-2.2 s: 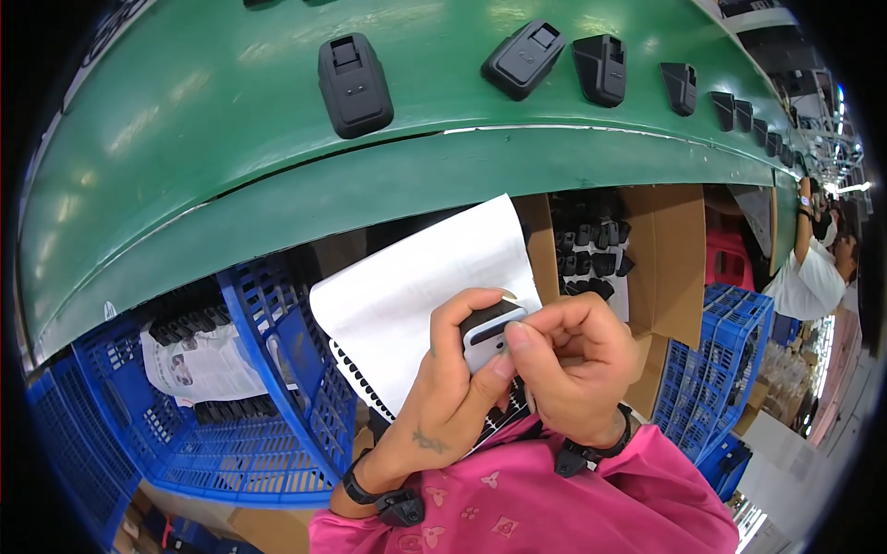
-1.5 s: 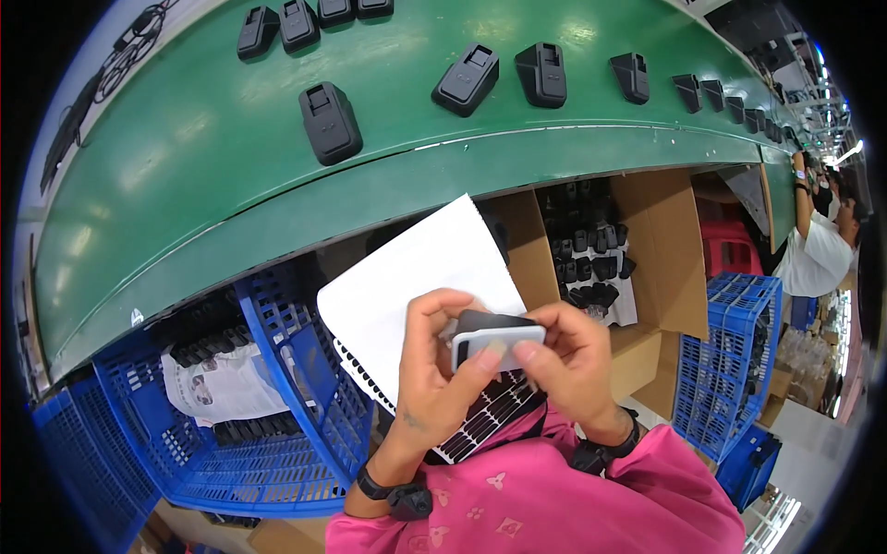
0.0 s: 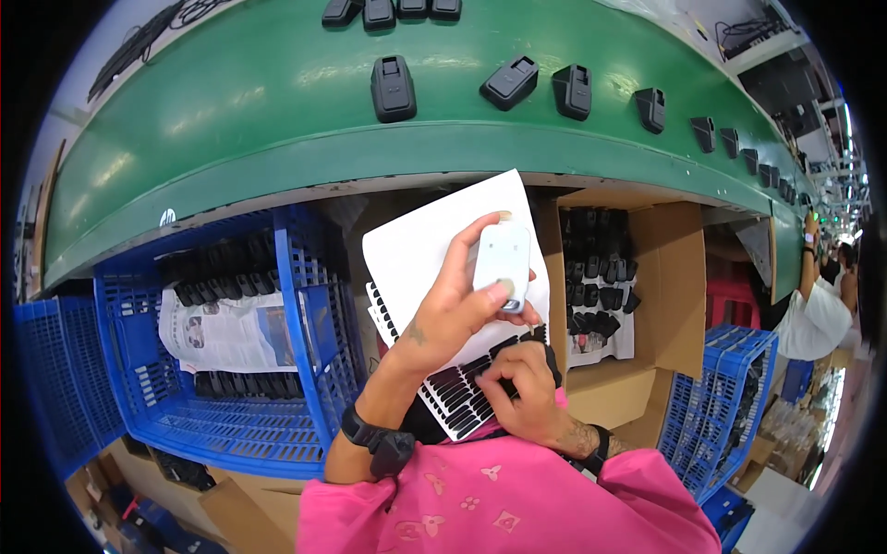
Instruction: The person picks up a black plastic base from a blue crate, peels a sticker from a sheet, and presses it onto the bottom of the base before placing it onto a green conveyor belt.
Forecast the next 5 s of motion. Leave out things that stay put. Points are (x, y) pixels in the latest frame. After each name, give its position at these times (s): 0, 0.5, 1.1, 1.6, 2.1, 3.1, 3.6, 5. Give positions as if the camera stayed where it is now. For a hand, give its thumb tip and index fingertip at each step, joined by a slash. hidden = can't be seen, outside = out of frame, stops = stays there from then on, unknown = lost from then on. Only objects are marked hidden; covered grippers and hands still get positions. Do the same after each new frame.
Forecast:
black plastic base with grey underside: (502, 265) (527, 320) (532, 314) (531, 316) (532, 312) (525, 313) (522, 315) (376, 330)
left hand: (513, 287)/(508, 228) (532, 329)/(527, 281) (543, 324)/(529, 282) (544, 327)/(529, 283) (545, 325)/(529, 283) (532, 319)/(526, 281) (529, 317)/(523, 280) (379, 358)/(332, 283)
right hand: (490, 378)/(500, 374) (555, 303)/(563, 299) (556, 301)/(563, 295) (553, 298)/(561, 292) (551, 295)/(559, 286) (549, 306)/(558, 299) (565, 273)/(542, 279) (391, 298)/(384, 323)

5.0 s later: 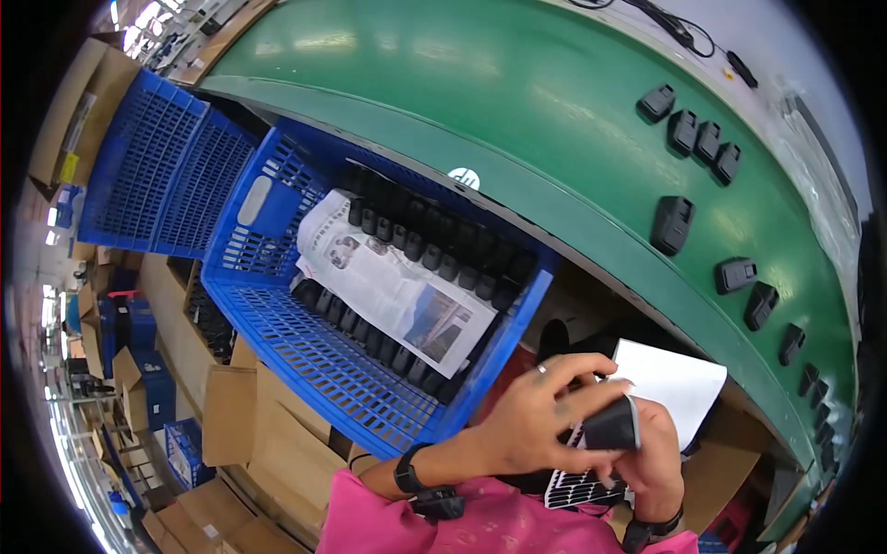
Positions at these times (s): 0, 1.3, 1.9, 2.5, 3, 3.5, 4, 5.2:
black plastic base with grey underside: (611, 424) (335, 211) hidden hidden hidden hidden hidden hidden
black plastic base with grey underside: (672, 224) (672, 224) (656, 198) (671, 422) (660, 414) (667, 419) (665, 430) (662, 426)
white sheet of black stickers: (651, 409) (617, 444) (613, 408) stops
black strip sticker: hidden hidden hidden hidden hidden hidden (694, 428) (680, 415)
left hand: (605, 445)/(626, 383) (336, 217)/(332, 212) (675, 224)/(666, 161) (690, 425)/(689, 386) (686, 421)/(691, 390) (685, 431)/(696, 392) (674, 444)/(691, 406) (677, 436)/(686, 401)
right hand: (630, 406)/(604, 414) (652, 464)/(657, 455) (659, 470)/(669, 463) (613, 466)/(633, 456) (625, 469)/(635, 470) (640, 504)/(654, 501) (706, 441)/(706, 440) (703, 431)/(700, 439)

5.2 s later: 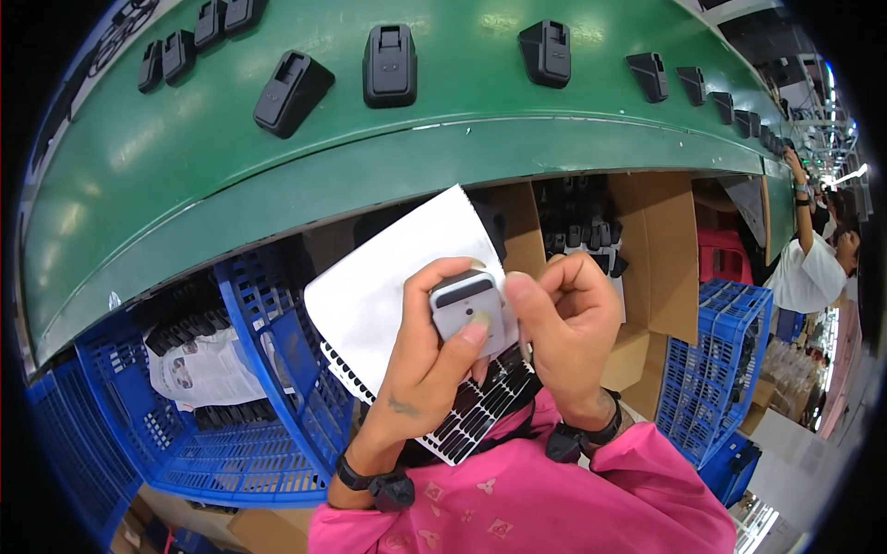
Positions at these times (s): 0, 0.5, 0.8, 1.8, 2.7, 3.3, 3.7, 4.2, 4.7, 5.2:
black plastic base with grey underside: (467, 312) (465, 307) (466, 310) (488, 322) (461, 276) (483, 308) (511, 331) (513, 334) (503, 332) (486, 337)
black strip sticker: (463, 292) (450, 297) (467, 308) (461, 328) (491, 351) hidden hidden hidden hidden (501, 372)
black strip sticker: hidden hidden hidden hidden hidden (503, 355) (501, 327) (498, 325) (495, 323) (487, 310)
left hand: (479, 324)/(462, 265) (479, 323)/(458, 260) (485, 333)/(477, 270) (507, 357)/(475, 278) (394, 323)/(456, 243) (499, 338)/(487, 275) (509, 344)/(504, 288) (509, 345)/(504, 292) (508, 344)/(501, 294) (494, 339)/(497, 288)
right hand: (521, 284)/(530, 293) (500, 341)/(504, 335) (510, 340)/(517, 311) (521, 338)/(520, 307) (448, 417)/(447, 404) (536, 353)/(542, 342) (532, 325)/(537, 313) (528, 320)/(535, 310) (523, 319)/(532, 307) (556, 291)/(535, 291)

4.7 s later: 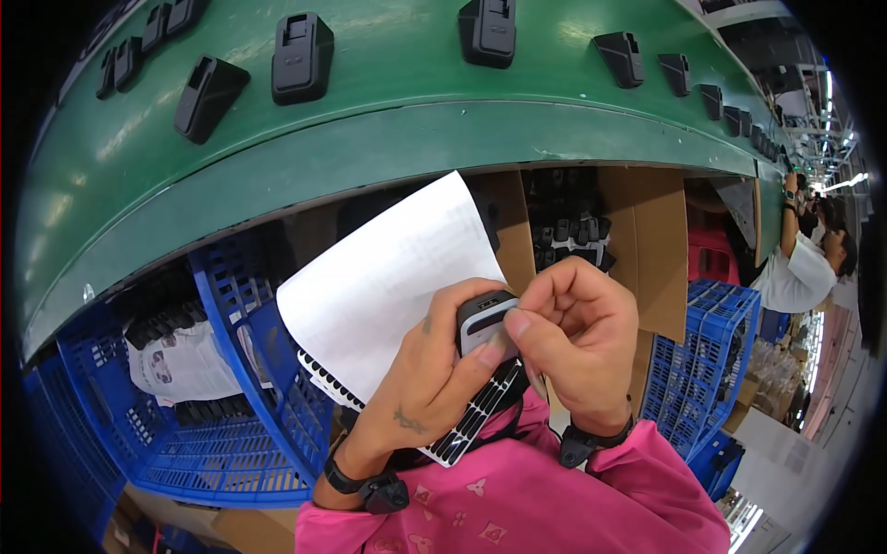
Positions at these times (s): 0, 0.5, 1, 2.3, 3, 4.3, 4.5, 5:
black plastic base with grey underside: (488, 325) (479, 332) (434, 373) (140, 344) hidden hidden hidden hidden
black plastic base with grey underside: (209, 98) (209, 98) (209, 98) (209, 98) (209, 98) (171, 123) (101, 138) (444, 304)
left hand: (499, 344)/(492, 289) (485, 338)/(488, 283) (445, 458)/(361, 330) (134, 343)/(138, 341) (130, 334)/(116, 346) (194, 127)/(170, 88) (157, 133)/(130, 91) (471, 339)/(443, 246)
right hand: (517, 317)/(527, 304) (552, 288)/(530, 287) (442, 288)/(426, 322) (207, 282)/(148, 260) (178, 269)/(135, 251) (467, 358)/(472, 304) (478, 382)/(485, 338) (464, 380)/(472, 352)

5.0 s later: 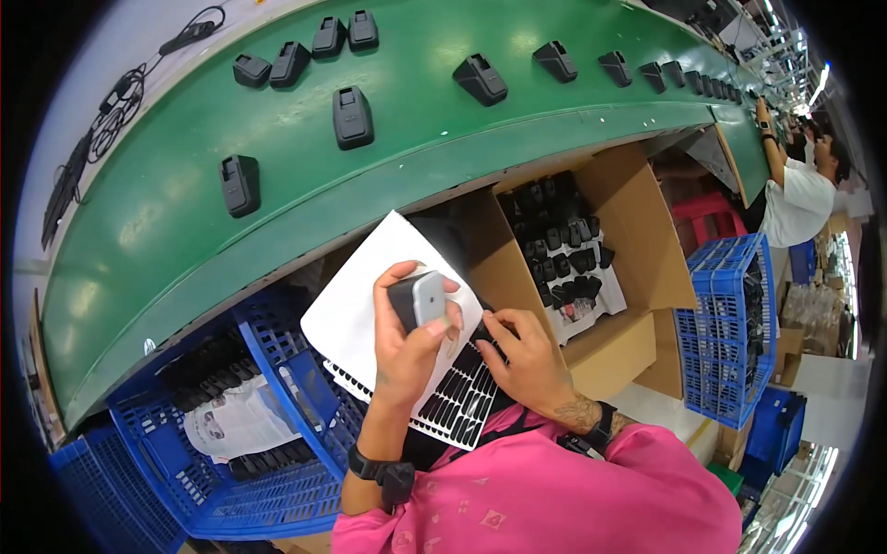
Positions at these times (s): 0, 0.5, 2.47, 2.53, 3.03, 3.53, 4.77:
black plastic base with grey underside: (419, 301) (415, 305) (448, 306) (446, 308) (460, 309) (461, 301) (416, 291)
black strip sticker: hidden hidden (439, 295) (440, 293) (440, 300) (435, 327) hidden
left hand: (445, 323)/(415, 263) (412, 308)/(401, 257) (455, 315)/(440, 272) (450, 315)/(436, 274) (441, 313)/(442, 279) (458, 330)/(443, 267) (430, 319)/(414, 259)
right hand: (470, 376)/(472, 351) (504, 361)/(509, 347) (464, 296)/(473, 294) (465, 298)/(471, 295) (487, 314)/(484, 306) (525, 317)/(522, 307) (456, 396)/(458, 386)

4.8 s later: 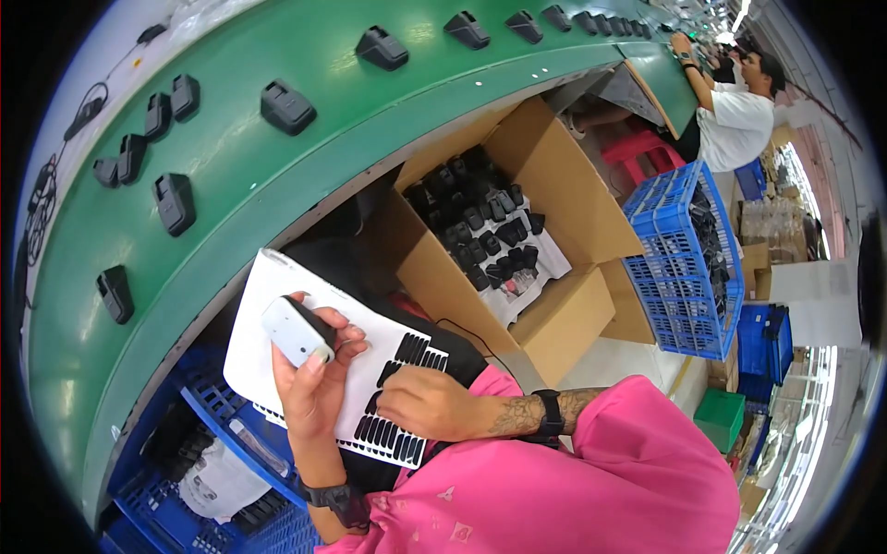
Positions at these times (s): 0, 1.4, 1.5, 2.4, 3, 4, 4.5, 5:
black plastic base with grey underside: (298, 331) (351, 327) (352, 327) (353, 328) (361, 325) (270, 404) (264, 400) (275, 401)
white sheet of black stickers: (330, 363) (330, 363) (330, 363) (330, 363) (330, 363) (352, 335) (358, 326) (354, 323)
left hand: (322, 355)/(303, 292) (361, 334)/(344, 302) (361, 334)/(344, 302) (367, 334)/(346, 302) (387, 346)/(324, 287) (283, 403)/(274, 414) (272, 393)/(264, 396) (266, 401)/(265, 405)
right hand: (393, 415)/(390, 405) (349, 306)/(359, 302) (349, 304)/(359, 302) (354, 305)/(362, 299) (357, 275)/(360, 281) (361, 295)/(364, 300) (366, 295)/(367, 298) (363, 301)/(363, 301)

